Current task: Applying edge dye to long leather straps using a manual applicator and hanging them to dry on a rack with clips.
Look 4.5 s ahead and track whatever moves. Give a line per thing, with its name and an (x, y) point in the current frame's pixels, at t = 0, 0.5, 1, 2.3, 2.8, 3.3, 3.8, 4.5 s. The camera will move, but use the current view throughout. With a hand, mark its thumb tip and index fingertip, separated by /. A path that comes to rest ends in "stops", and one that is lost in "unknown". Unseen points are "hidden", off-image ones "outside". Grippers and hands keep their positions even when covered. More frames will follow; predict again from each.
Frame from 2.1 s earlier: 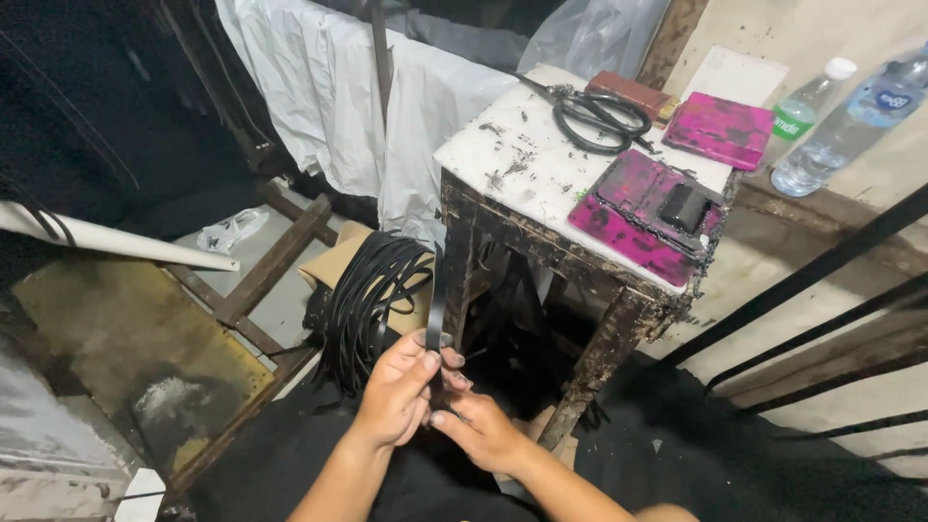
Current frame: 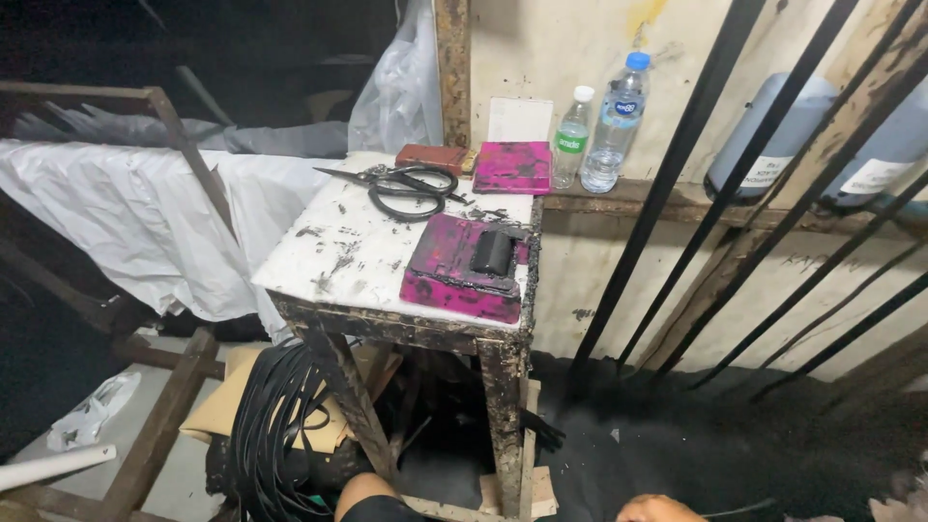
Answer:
long black leather strap: hidden (622, 486) (527, 479) (524, 414) (475, 367) (289, 233) (356, 137) (352, 146)

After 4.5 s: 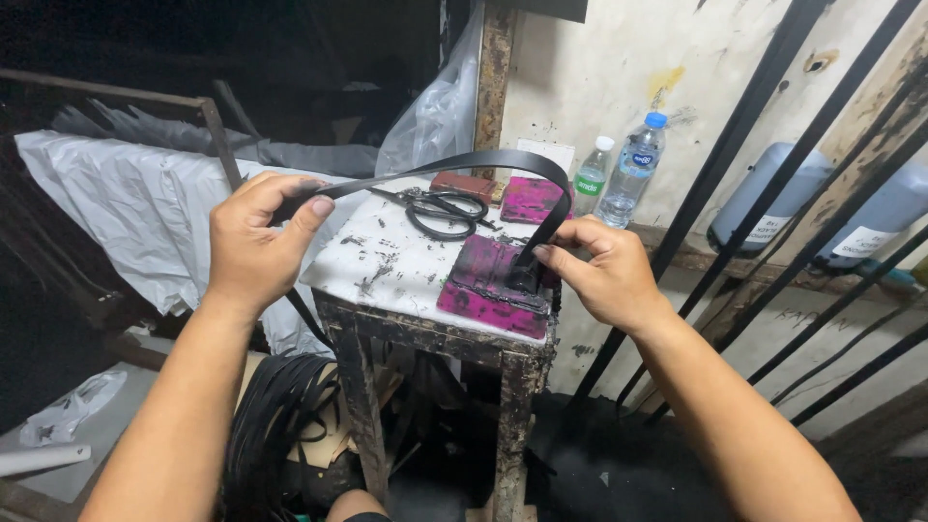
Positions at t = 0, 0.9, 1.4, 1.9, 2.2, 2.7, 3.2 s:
long black leather strap: (413, 171) (323, 180) (309, 233) (313, 262) (313, 263) (340, 248) (346, 249)
left hand: (323, 191)/(321, 184) (229, 212)/(226, 200) (235, 242)/(239, 222) (467, 258)/(472, 233) (486, 262)/(496, 249) (500, 264)/(506, 252) (501, 268)/(505, 254)
right hand: (540, 251)/(540, 240) (524, 255)/(514, 245) (514, 261)/(504, 251) (520, 261)/(509, 256) (526, 261)/(515, 257) (552, 269)/(545, 264) (605, 281)/(601, 280)

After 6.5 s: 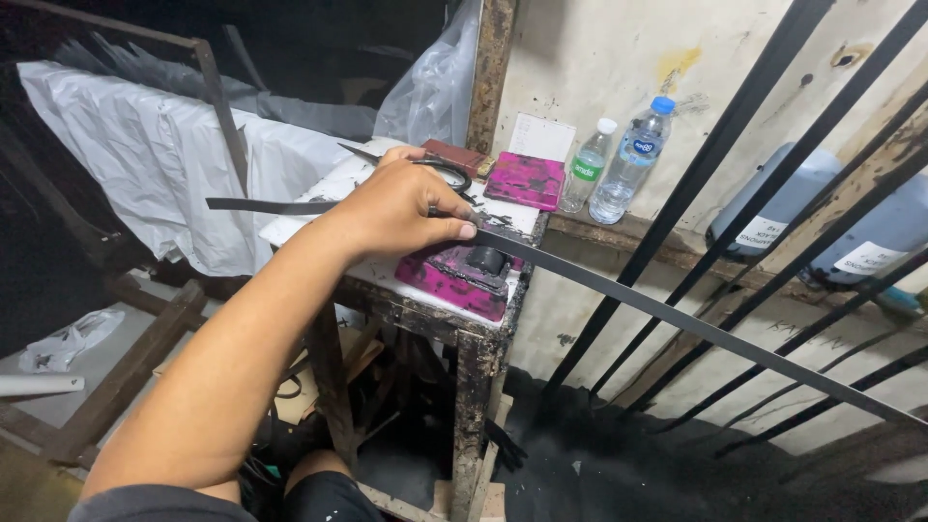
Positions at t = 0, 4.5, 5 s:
long black leather strap: (624, 294) (649, 384) (660, 415)
left hand: (472, 234)/(476, 224) (492, 216)/(491, 211) (551, 227)/(549, 222)

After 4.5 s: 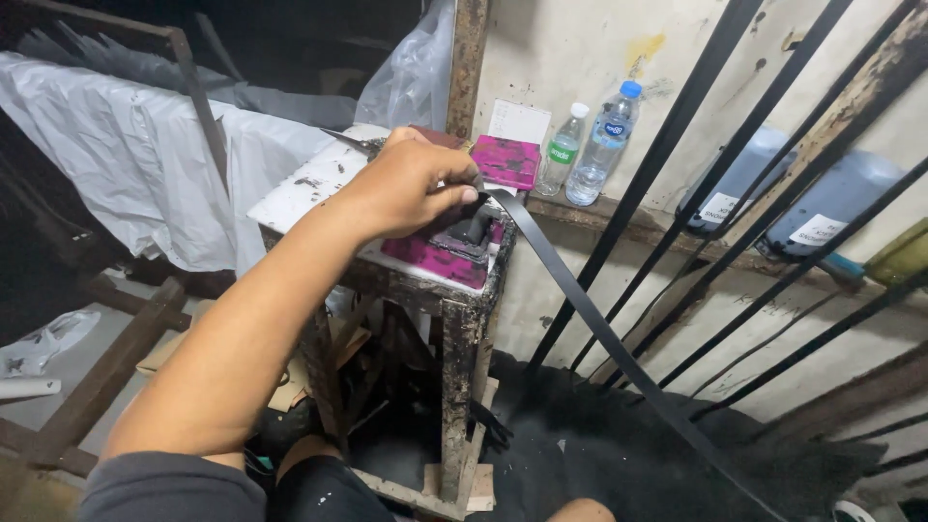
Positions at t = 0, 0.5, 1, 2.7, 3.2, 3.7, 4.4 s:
long black leather strap: (616, 348) (625, 374) outside hidden hidden hidden hidden
left hand: (468, 196)/(467, 192) (523, 206)/(521, 201) outside/(903, 299) unknown

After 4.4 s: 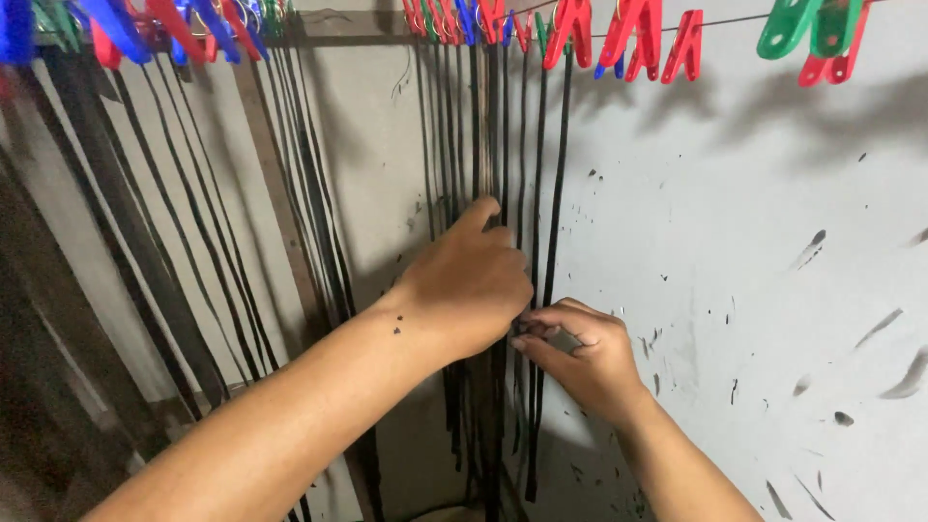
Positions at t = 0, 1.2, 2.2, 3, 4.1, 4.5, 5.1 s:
long black leather strap: (519, 421) (572, 327) (581, 319) (586, 311) (599, 288) (602, 277) (611, 274)
blue clothespin: (609, 61) (609, 61) (631, 35) (672, 0) (659, 35) (658, 42) (657, 43)
left hand: (495, 281)/(479, 306) (609, 73)/(586, 47) (652, 65)/(620, 32) (676, 24)/outside outside (671, 5)/outside (674, 10)/outside
right hand: (515, 343)/(522, 319) (600, 215)/(603, 211) (601, 208)/(604, 203) (617, 194)/(622, 191) (641, 151)/(646, 151) (649, 133)/(655, 138) (650, 125)/(657, 130)

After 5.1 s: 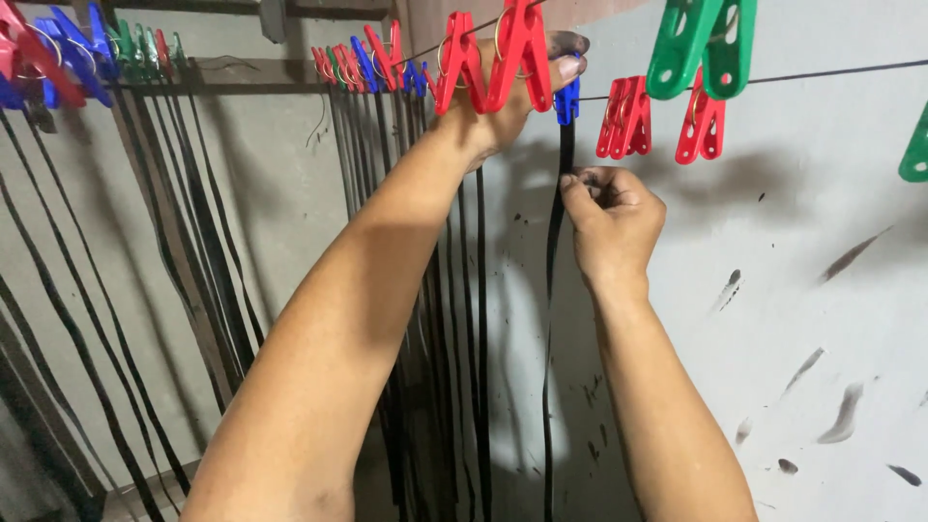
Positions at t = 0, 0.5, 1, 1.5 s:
left hand: (579, 62)/(584, 43) (577, 66)/(585, 44) (571, 66)/(581, 41) (515, 111)/(524, 118)
right hand: (571, 178)/(578, 183) (571, 179)/(578, 185) (569, 180)/(575, 179) (575, 176)/(576, 159)

